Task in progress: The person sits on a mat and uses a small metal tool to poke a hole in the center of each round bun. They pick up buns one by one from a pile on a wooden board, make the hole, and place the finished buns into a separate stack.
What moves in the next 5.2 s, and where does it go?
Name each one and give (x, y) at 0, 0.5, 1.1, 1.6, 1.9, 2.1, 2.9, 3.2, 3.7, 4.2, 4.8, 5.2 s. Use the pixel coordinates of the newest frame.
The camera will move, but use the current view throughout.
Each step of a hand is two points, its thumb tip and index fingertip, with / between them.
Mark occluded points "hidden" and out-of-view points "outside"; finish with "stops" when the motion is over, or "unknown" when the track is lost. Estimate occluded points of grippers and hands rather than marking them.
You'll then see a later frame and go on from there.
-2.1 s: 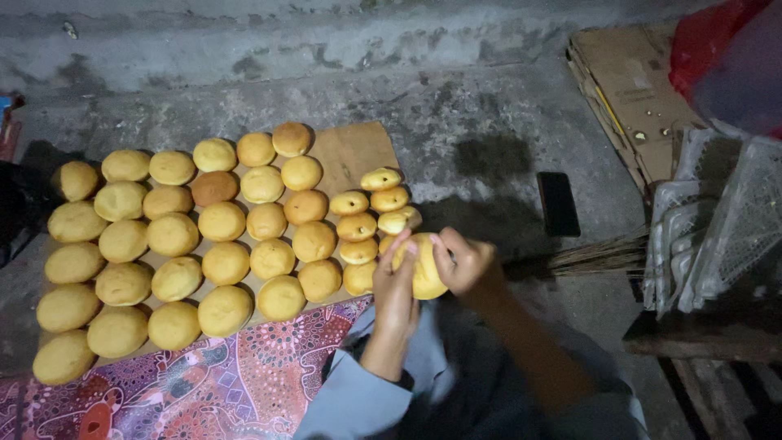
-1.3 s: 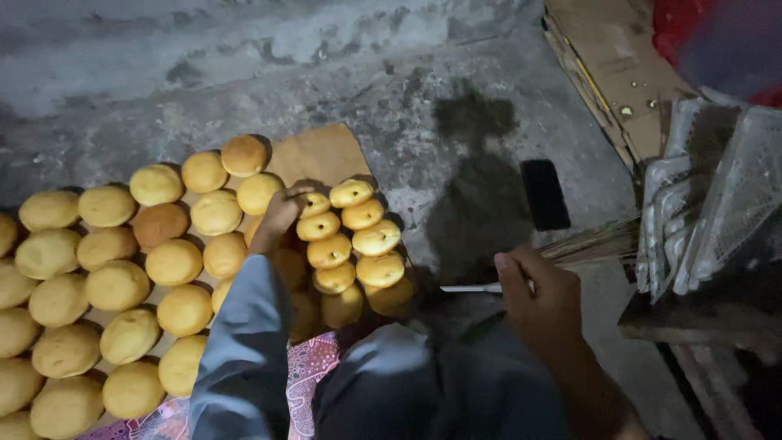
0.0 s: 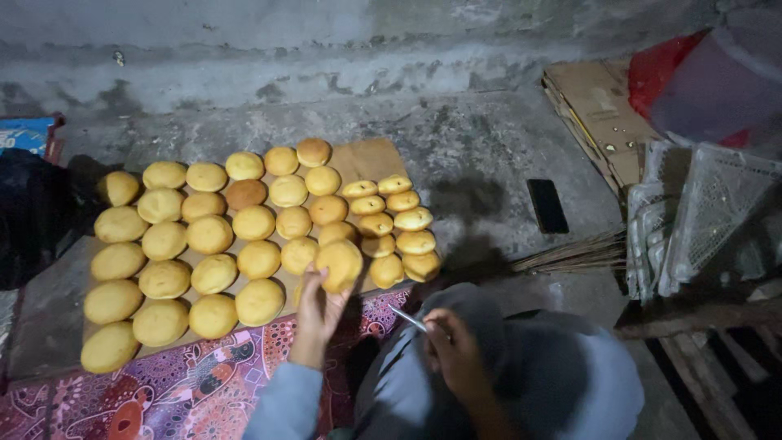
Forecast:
small metal poking tool: (413, 321) (386, 344) (382, 379) (406, 386) (408, 380) (409, 377) (413, 363) (414, 357) (414, 348) (414, 335) (417, 321) (412, 318)
round golden bun: (337, 265) (341, 333) (355, 372) (375, 387) (382, 377) (378, 379) (380, 382) (381, 372) (363, 353) (355, 280) (341, 274) (341, 274)
round golden bun: (338, 233) (338, 233) (338, 233) (338, 233) (338, 233) (338, 233) (338, 233) (338, 233) (338, 233) (338, 233) (330, 234) (351, 273)
left hand: (324, 272)/(323, 253) (325, 325)/(333, 300) (354, 350)/(357, 337) (379, 359)/(382, 346) (365, 356)/(374, 344) (362, 356)/(371, 346) (362, 343)/(376, 338) (362, 346)/(378, 339) (379, 387)/(372, 320) (354, 301)/(365, 263) (339, 238)/(313, 225) (340, 271)/(340, 249)
right hand: (429, 326)/(426, 326) (402, 352)/(405, 349) (391, 377)/(402, 386) (400, 363)/(412, 373) (406, 358)/(407, 369) (399, 356)/(404, 368) (387, 359)/(388, 361) (392, 340)/(399, 351) (425, 318)/(429, 333) (422, 325)/(427, 329) (425, 321)/(430, 322) (423, 316)/(422, 311)

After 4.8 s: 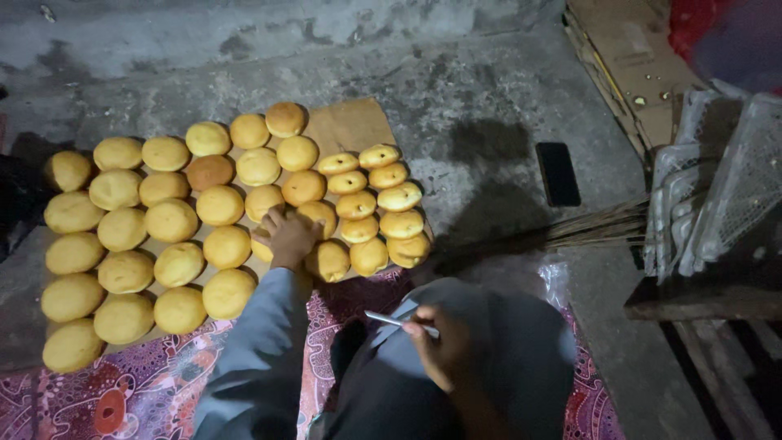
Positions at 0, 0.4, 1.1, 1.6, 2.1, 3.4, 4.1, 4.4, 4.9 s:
small metal poking tool: (401, 323) (397, 317) (389, 386) (398, 385) (404, 373) (400, 372) (391, 372) (388, 401) (424, 371)
round golden bun: (314, 220) (327, 272) (328, 381) (343, 385) (362, 381) (360, 393) (336, 382) (329, 385) (334, 396)
left hand: (323, 224)/(294, 212) (313, 272)/(315, 245) (335, 379)/(333, 332) (356, 375)/(351, 336) (370, 366)/(363, 335) (362, 356)/(367, 339) (364, 417)/(347, 335) (352, 425)/(339, 337) (355, 431)/(348, 348)
right hand: (409, 323)/(415, 323) (408, 315)/(407, 309) (394, 389)/(401, 387) (415, 367)/(416, 377) (419, 362)/(420, 358) (372, 359)/(382, 368) (399, 362)/(409, 365) (390, 415)/(404, 402) (370, 418)/(360, 400)

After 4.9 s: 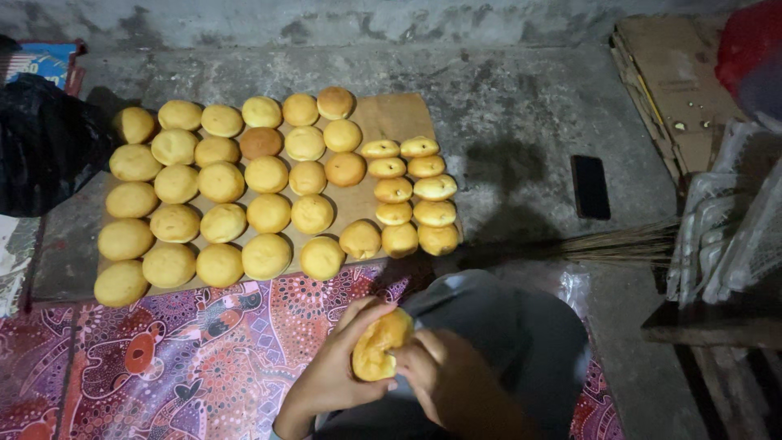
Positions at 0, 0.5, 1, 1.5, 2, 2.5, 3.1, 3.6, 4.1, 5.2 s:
small metal poking tool: (463, 339) (491, 323) (475, 327) (472, 324) (473, 317) (450, 331) (458, 348) (460, 376) hidden hidden
round golden bun: (381, 345) (350, 270) (366, 215) stops
round orange-brown bun: (345, 169) (345, 169) (345, 169) (346, 164) (356, 161) (396, 272) (402, 319) (412, 351) (413, 350) (418, 349)
left hand: (390, 385)/(394, 307) (358, 302)/(357, 244) (365, 231)/(378, 208) (345, 169)/(325, 153) (362, 167)/(337, 152) (376, 267)/(377, 235) (382, 307)/(381, 279) (426, 346)/(426, 316) (425, 333)/(426, 312) (412, 304)/(429, 310)
right hand: (406, 375)/(401, 355) (500, 333)/(505, 331) (481, 335)/(487, 329) (488, 325)/(499, 325) (478, 322)/(490, 326) (485, 333)/(474, 332) (481, 366)/(487, 361) (443, 354)/(447, 355) (444, 337)/(450, 351) (443, 324)/(450, 345)

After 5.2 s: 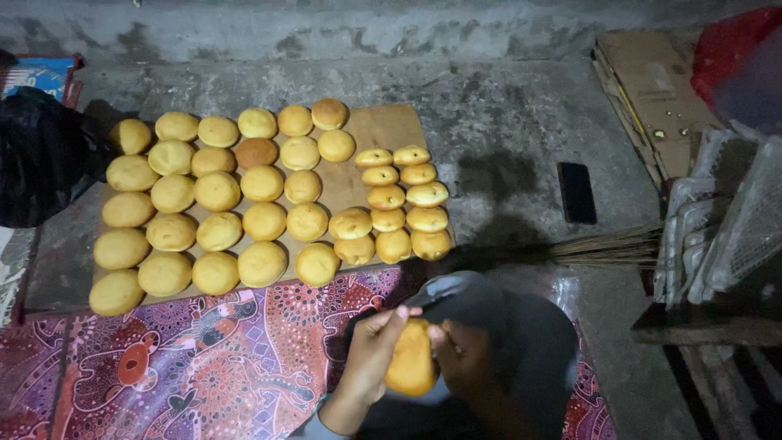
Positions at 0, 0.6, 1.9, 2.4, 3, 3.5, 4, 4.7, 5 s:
small metal poking tool: hidden (434, 338) (444, 244) (437, 233) (436, 324) (425, 341) (409, 332) (423, 342) (426, 336)
round orange-brown bun: (411, 357) (393, 345) (354, 203) stops
round yellow bun: (336, 145) (336, 145) (336, 149) (350, 182) (388, 276) (379, 301) (384, 310) (387, 326) (390, 313)
left hand: (404, 313)/(421, 318) (411, 357)/(394, 298) (326, 146)/(312, 134) (346, 188)/(328, 173) (366, 268)/(363, 253) (380, 291)/(372, 265) (388, 292)/(385, 271) (392, 305)/(398, 288) (378, 293)/(386, 279)
right hand: (435, 331)/(443, 352) (415, 314)/(421, 323) (459, 230)/(458, 243) (449, 236)/(458, 231) (442, 328)/(456, 334) (436, 345)/(444, 346) (419, 321)/(423, 333) (411, 320)/(418, 336) (419, 307)/(420, 316)

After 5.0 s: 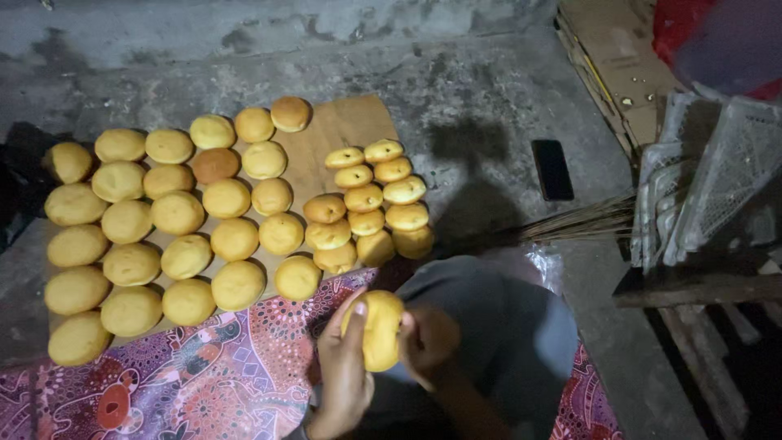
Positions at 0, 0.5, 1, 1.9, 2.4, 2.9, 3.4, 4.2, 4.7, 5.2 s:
small metal poking tool: (415, 346) (419, 335) (407, 333) (387, 331) (390, 328) (392, 325) (413, 298) (410, 326) (410, 341) (415, 343)
round yellow bun: (375, 330) (381, 341) (379, 317) (326, 187) stops
brown-topped round bun: (291, 114) (291, 114) (291, 114) (291, 114) (293, 114) (307, 174) (365, 287) (366, 293) (360, 324) (378, 338)
left hand: (360, 309)/(368, 291) (362, 302)/(376, 292) (407, 356)/(370, 284) (312, 202)/(325, 180) (288, 113)/(258, 106) (292, 174)/(303, 160) (328, 282)/(358, 259) (330, 288)/(350, 268) (348, 309)/(352, 279) (382, 322)/(382, 295)
right hand: (405, 316)/(407, 325) (400, 322)/(408, 336) (403, 300)/(401, 311) (414, 316)/(416, 318) (416, 326)/(418, 332) (418, 313)/(413, 315) (434, 307)/(433, 303) (424, 339)/(432, 334) (428, 346)/(432, 344) (417, 335)/(422, 337)

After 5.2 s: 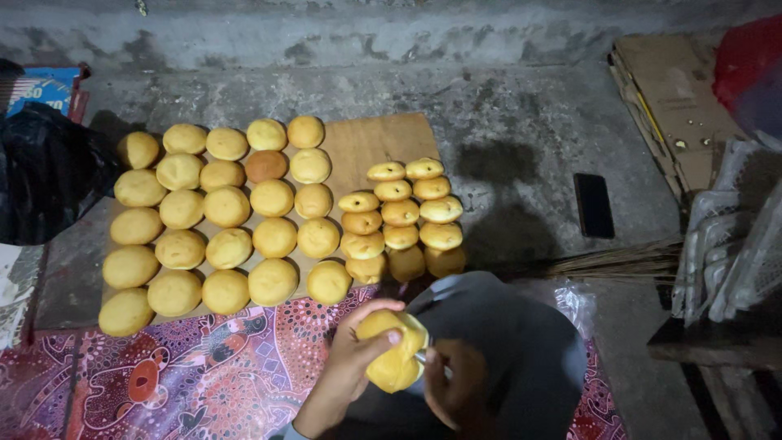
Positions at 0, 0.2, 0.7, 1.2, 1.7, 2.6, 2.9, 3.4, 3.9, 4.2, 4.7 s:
small metal poking tool: (426, 359) (434, 361) (436, 362) (438, 350) (441, 345) (446, 337) (446, 349) (421, 357) (478, 330) (482, 343) (491, 339)
brown-topped round bun: (392, 350) (387, 344) (394, 353) (404, 344) (410, 349) (409, 336) (387, 333) (376, 339) (345, 176) stops
left hand: (398, 335)/(399, 308) (394, 329)/(395, 306) (406, 332)/(408, 311) (407, 321)/(408, 307) (416, 325)/(419, 313) (426, 379)/(402, 296) (402, 365)/(384, 298) (378, 371)/(383, 310) (342, 180)/(347, 158) (350, 171)/(352, 159) (312, 267)/(299, 266)
right hand: (429, 353)/(434, 355) (449, 350)/(452, 360) (440, 339)/(446, 359) (453, 343)/(450, 355) (448, 330)/(448, 348) (425, 317)/(429, 324) (453, 349)/(466, 348) (417, 369)/(433, 362) (480, 335)/(494, 332) (480, 350)/(492, 350) (491, 346)/(511, 348)

